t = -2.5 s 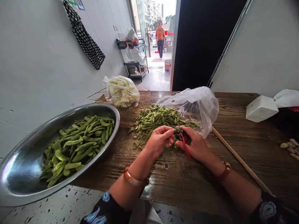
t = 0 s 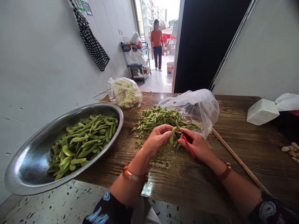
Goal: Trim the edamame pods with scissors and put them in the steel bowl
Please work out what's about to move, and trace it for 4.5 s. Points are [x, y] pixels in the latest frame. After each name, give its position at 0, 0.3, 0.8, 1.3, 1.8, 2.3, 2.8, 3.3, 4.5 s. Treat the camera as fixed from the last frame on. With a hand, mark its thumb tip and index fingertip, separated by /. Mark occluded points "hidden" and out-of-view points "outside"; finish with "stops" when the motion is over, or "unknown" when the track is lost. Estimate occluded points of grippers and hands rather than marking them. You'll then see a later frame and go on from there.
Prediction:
green edamame pod: [173, 134] [174, 134] [175, 133] [168, 129] [169, 127] [171, 127] [162, 129] hidden hidden
left hand: [175, 132]/[176, 130] [177, 134]/[178, 134] [179, 136]/[177, 139] [169, 126]/[166, 130] [170, 127]/[168, 129] [171, 127]/[169, 130] [168, 129]/[168, 131] [169, 135]/[170, 136] [174, 130]/[172, 132]
right hand: [178, 140]/[177, 131] [178, 140]/[177, 132] [177, 141]/[177, 133] [178, 139]/[176, 133] [177, 141]/[176, 133] [178, 138]/[177, 133] [182, 134]/[181, 129] [181, 135]/[180, 129] [180, 137]/[178, 130]

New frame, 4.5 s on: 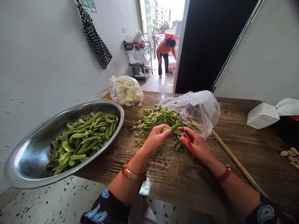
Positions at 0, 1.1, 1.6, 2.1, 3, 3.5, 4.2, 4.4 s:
left hand: [174, 130]/[172, 132] [175, 131]/[173, 134] [176, 134]/[174, 136] [167, 126]/[164, 126] [169, 125]/[167, 127] [177, 142]/[175, 142] [172, 128]/[168, 128] [170, 126]/[167, 122]
right hand: [180, 138]/[178, 130] [181, 136]/[177, 133] [178, 140]/[175, 136] [180, 137]/[177, 132] [179, 138]/[177, 135] [183, 133]/[181, 130] [182, 135]/[180, 130] [180, 137]/[178, 131]

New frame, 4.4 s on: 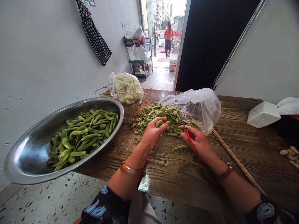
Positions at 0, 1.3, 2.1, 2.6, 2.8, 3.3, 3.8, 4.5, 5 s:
red-handled scissors: [187, 133] [183, 139] [182, 140] [184, 139] [185, 137] [183, 139] [185, 141] [190, 135] [189, 133]
green edamame pod: [159, 124] [166, 127] [167, 130] [166, 129] [161, 124] [163, 125] [164, 125] [175, 141] [162, 127]
green edamame pod: [179, 147] [179, 147] [179, 147] [179, 147] [179, 147] [179, 147] [179, 147] [185, 146] [175, 125]
left hand: [170, 124]/[168, 120] [176, 131]/[173, 129] [178, 132]/[178, 132] [177, 130]/[176, 129] [171, 125]/[169, 124] [173, 127]/[169, 126] [174, 126]/[170, 127] [181, 148]/[178, 145] [175, 130]/[172, 128]
right hand: [180, 135]/[178, 129] [177, 140]/[178, 131] [176, 143]/[176, 132] [177, 139]/[176, 133] [178, 137]/[177, 130] [177, 140]/[177, 131] [177, 139]/[176, 132] [182, 132]/[181, 126] [182, 133]/[181, 127]

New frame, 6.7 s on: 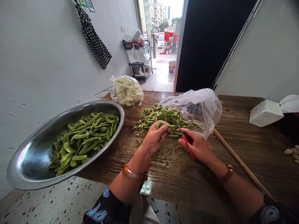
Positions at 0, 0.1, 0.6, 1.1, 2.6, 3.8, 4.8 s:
red-handled scissors: [185, 139] [185, 139] [185, 140] [185, 138] [195, 133] [204, 127] [204, 129]
pile of edamame pods: [160, 117] [160, 117] [160, 117] [160, 117] [160, 117] [159, 117] [164, 126]
left hand: [170, 125]/[167, 126] [170, 126]/[168, 126] [171, 126]/[168, 127] [173, 127]/[170, 129] [120, 137]/[121, 127] [177, 135]/[178, 135] [190, 162]/[187, 144]
right hand: [178, 140]/[178, 131] [178, 140]/[178, 131] [178, 141]/[178, 131] [179, 139]/[177, 132] [190, 130]/[186, 126] [203, 121]/[196, 121] [199, 125]/[195, 123]

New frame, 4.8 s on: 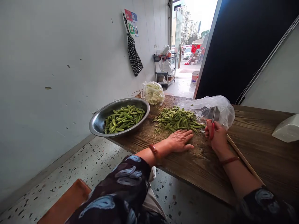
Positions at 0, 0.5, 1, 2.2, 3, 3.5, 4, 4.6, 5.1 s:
red-handled scissors: [213, 126] [208, 128] [208, 128] [204, 128] stops
left hand: [195, 150]/[196, 137] [167, 164]/[174, 148] [151, 147]/[150, 133] [176, 172]/[177, 151] [176, 142]/[178, 139] [182, 124]/[183, 110] [178, 116]/[181, 111] [175, 138]/[181, 124] [170, 159]/[173, 146]
right hand: [207, 121]/[205, 121] [202, 123]/[201, 122] [202, 124]/[201, 122] [199, 125]/[198, 122] stops

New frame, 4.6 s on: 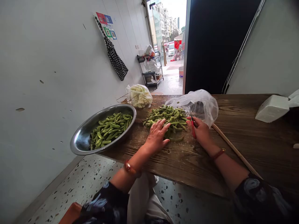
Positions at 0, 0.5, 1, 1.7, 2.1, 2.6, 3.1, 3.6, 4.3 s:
red-handled scissors: [192, 125] [192, 126] [191, 126] [189, 126] [189, 125] [188, 127] [190, 125] [189, 127] [182, 131]
green edamame pod: hidden hidden hidden hidden [181, 125] [174, 120] [180, 125] [181, 126] [176, 123]
left hand: [167, 140]/[170, 126] [163, 164]/[165, 150] [164, 137]/[163, 132] [179, 133]/[180, 133] [178, 131]/[180, 133] [173, 120]/[174, 119] [178, 124]/[178, 123] [181, 126]/[182, 128] [177, 122]/[178, 123]

